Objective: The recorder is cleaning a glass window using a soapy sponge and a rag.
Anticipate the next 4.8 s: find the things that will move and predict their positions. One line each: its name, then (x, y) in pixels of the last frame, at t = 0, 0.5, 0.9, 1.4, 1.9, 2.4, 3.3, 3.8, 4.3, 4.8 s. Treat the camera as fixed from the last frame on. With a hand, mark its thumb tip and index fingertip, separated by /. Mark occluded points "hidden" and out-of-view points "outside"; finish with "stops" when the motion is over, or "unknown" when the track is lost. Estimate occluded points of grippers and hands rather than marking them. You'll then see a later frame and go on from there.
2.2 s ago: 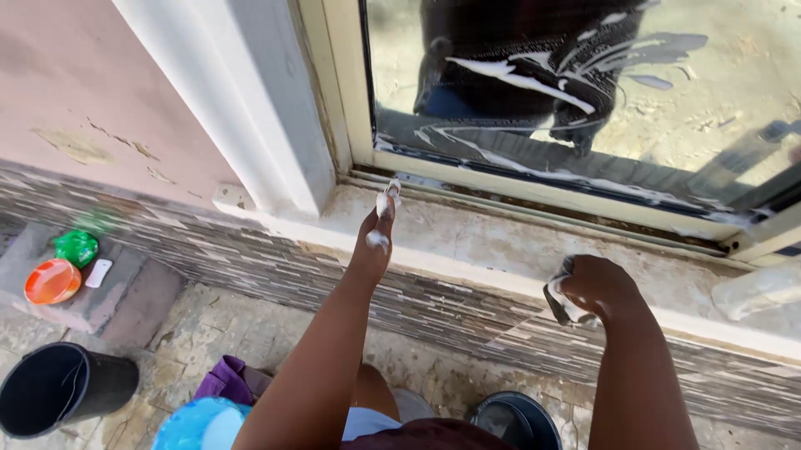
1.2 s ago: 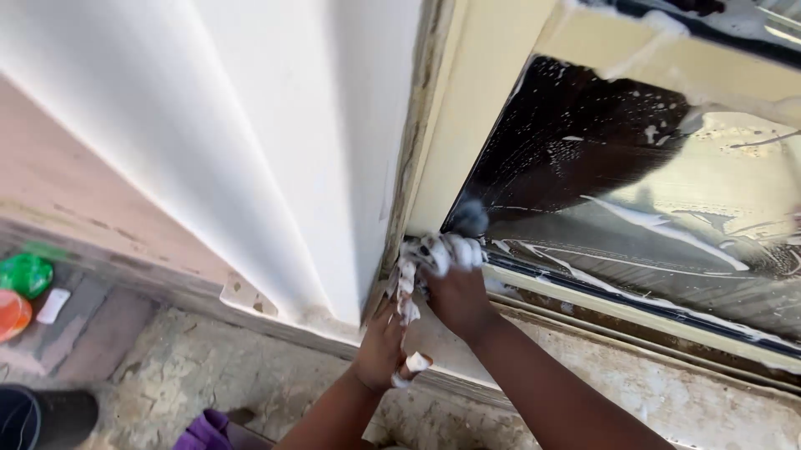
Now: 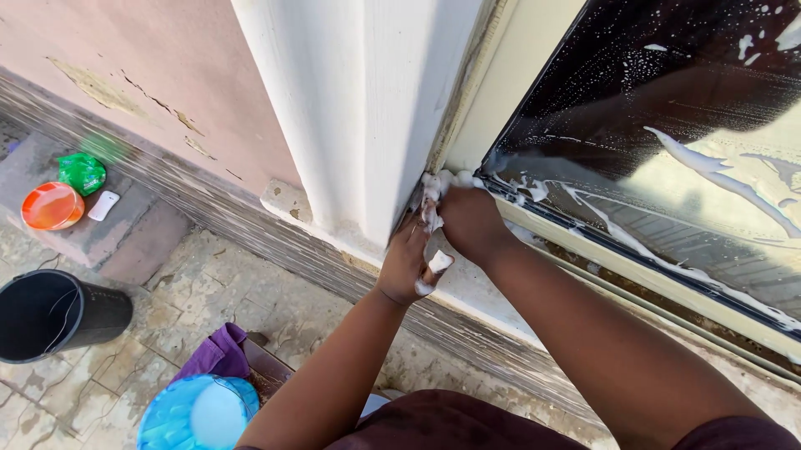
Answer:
dark soapy mesh sponge: (461, 185) (471, 187) (669, 284) (735, 331) outside outside (783, 389) outside outside outside
left hand: (453, 258)/(435, 201) (454, 259)/(443, 206) (500, 269)/(517, 237) (557, 302)/(575, 268) (626, 334)/(657, 306) (682, 349)/(714, 338) (762, 400)/(791, 368) (796, 418)/outside outside (773, 380)/outside
right hand: (450, 217)/(448, 213) (458, 208)/(460, 186) (640, 273)/(654, 264) (700, 321)/(726, 311) (777, 355)/(794, 352) (770, 363)/outside outside outside outside outside

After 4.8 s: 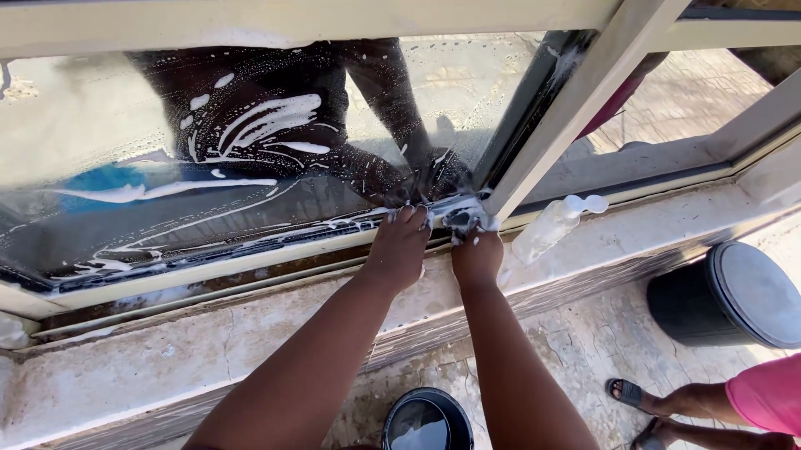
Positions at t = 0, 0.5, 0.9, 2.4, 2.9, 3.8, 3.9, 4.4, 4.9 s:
dark soapy mesh sponge: (467, 219) (463, 221) (485, 222) (446, 254) (448, 256) (445, 257) (442, 264) (469, 235) (459, 241)
left hand: (418, 255)/(426, 231) (413, 251)/(425, 234) (416, 252)/(429, 233) (416, 258)/(427, 242) (419, 259)/(431, 241) (417, 259)/(429, 246) stops
right hand: (465, 232)/(472, 229) (456, 242)/(462, 232) (475, 230)/(487, 220) (455, 257)/(469, 235) (465, 234)/(441, 244) (436, 273)/(436, 258) (436, 289)/(436, 255) (480, 245)/(479, 245) (458, 243)/(477, 224)

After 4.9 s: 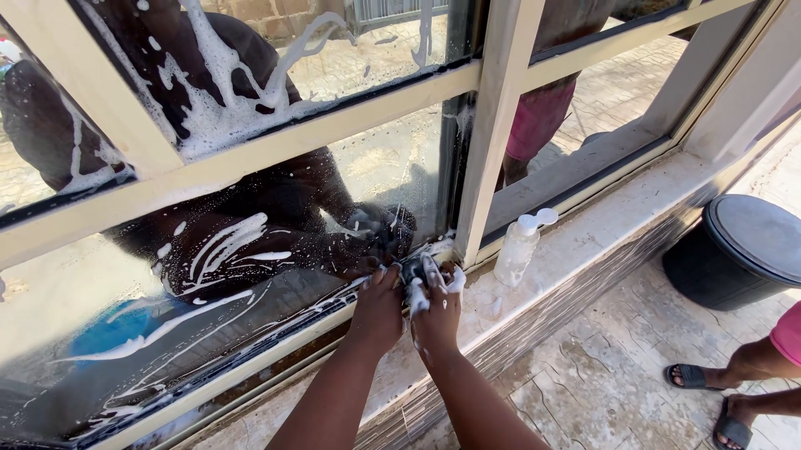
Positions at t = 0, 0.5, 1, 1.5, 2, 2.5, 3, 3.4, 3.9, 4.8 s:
dark soapy mesh sponge: (425, 278) (442, 267) (417, 277) (452, 181) (476, 148) (461, 157) (458, 133) (399, 117) (218, 246) outside
left hand: (395, 308)/(402, 292) (397, 316)/(406, 295) (366, 363)/(371, 336) (363, 371)/(369, 333) (332, 357)/(332, 308) (212, 340)/(134, 283) (191, 248)/(96, 189) (153, 253)/(107, 212) (141, 267)/(88, 218) (129, 287)/(71, 241)
right hand: (425, 280)/(436, 257) (443, 279)/(451, 262) (414, 295)/(421, 269) (437, 205)/(445, 179) (467, 156)/(479, 148) (418, 170)/(436, 141) (423, 154)/(429, 128) (377, 150)/(373, 123) (201, 275)/(165, 242) outside

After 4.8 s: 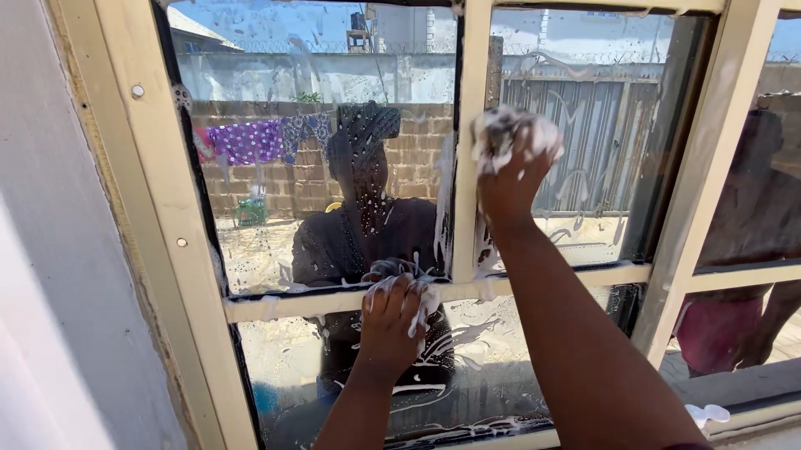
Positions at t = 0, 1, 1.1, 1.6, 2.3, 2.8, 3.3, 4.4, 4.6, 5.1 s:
dark soapy mesh sponge: (511, 136) (442, 289) (368, 295) (341, 300) (137, 115) (238, 131) (286, 35) (575, 37) (502, 113) (522, 60)
left hand: (420, 317)/(417, 283) (322, 319)/(304, 291) (305, 324)/(288, 294) (273, 333)/(256, 296) (218, 425)/(210, 395) outside (251, 352)/(219, 302) (367, 217)/(335, 171) (431, 209)/(409, 155) (482, 201)/(454, 147)
right hand: (489, 157)/(519, 133) (423, 307)/(432, 280) (358, 321)/(360, 291) (336, 322)/(324, 298) (147, 161)/(104, 105) (221, 176)/(214, 152) (275, 73)/(253, 33) (521, 100)/(529, 52) (491, 142)/(480, 105) (515, 82)/(540, 31)

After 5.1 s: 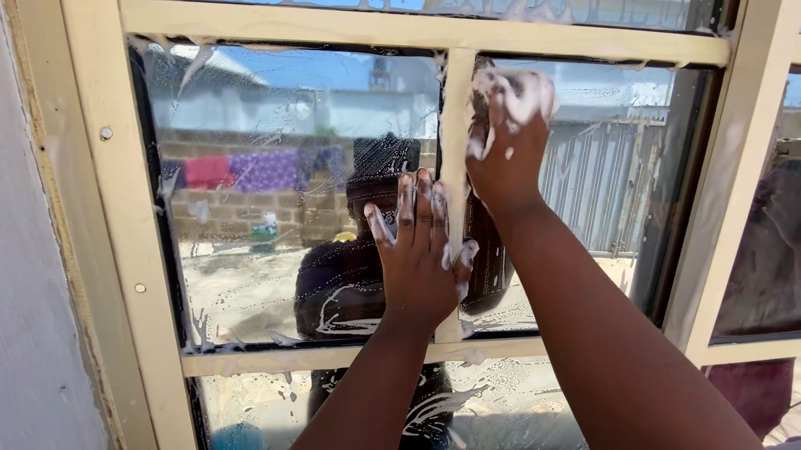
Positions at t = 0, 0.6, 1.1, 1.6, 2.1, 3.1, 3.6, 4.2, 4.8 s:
dark soapy mesh sponge: (511, 100) (513, 276) (459, 65) (285, 23) (286, 255) (215, 423) outside (483, 367) outside
left hand: (469, 240)/(439, 184) (458, 242)/(453, 189) (458, 273)/(449, 220) (288, 306)/(255, 244) (227, 355)/(210, 305) outside outside outside/(227, 447) outside/(263, 432)
right hand: (504, 121)/(527, 72) (513, 271)/(509, 250) (452, 85)/(464, 47) (267, 71)/(239, 17) (294, 280)/(257, 273) outside/(199, 424) outside (460, 390)/(505, 393) outside

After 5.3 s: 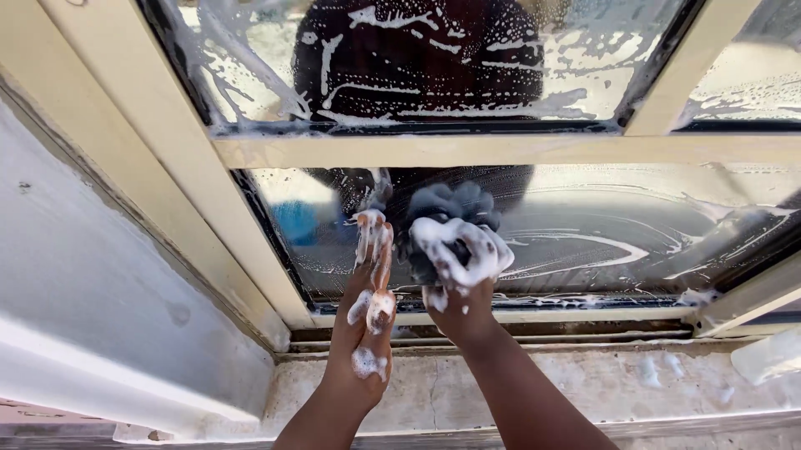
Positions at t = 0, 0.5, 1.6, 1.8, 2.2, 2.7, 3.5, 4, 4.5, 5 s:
dark soapy mesh sponge: (453, 252) (562, 215) (602, 234) (725, 214) (539, 257) (559, 244) hidden hidden hidden hidden
left hand: (395, 292)/(385, 231) (394, 280)/(389, 225) (438, 273)/(416, 208) (446, 292)/(423, 222) (496, 287)/(472, 217) (503, 281)/(515, 222) unknown
right hand: (439, 255)/(453, 233) (548, 211)/(602, 216) (594, 251)/(652, 215) (667, 247)/(742, 222) (545, 250)/(562, 236) (572, 247)/(644, 255) unknown

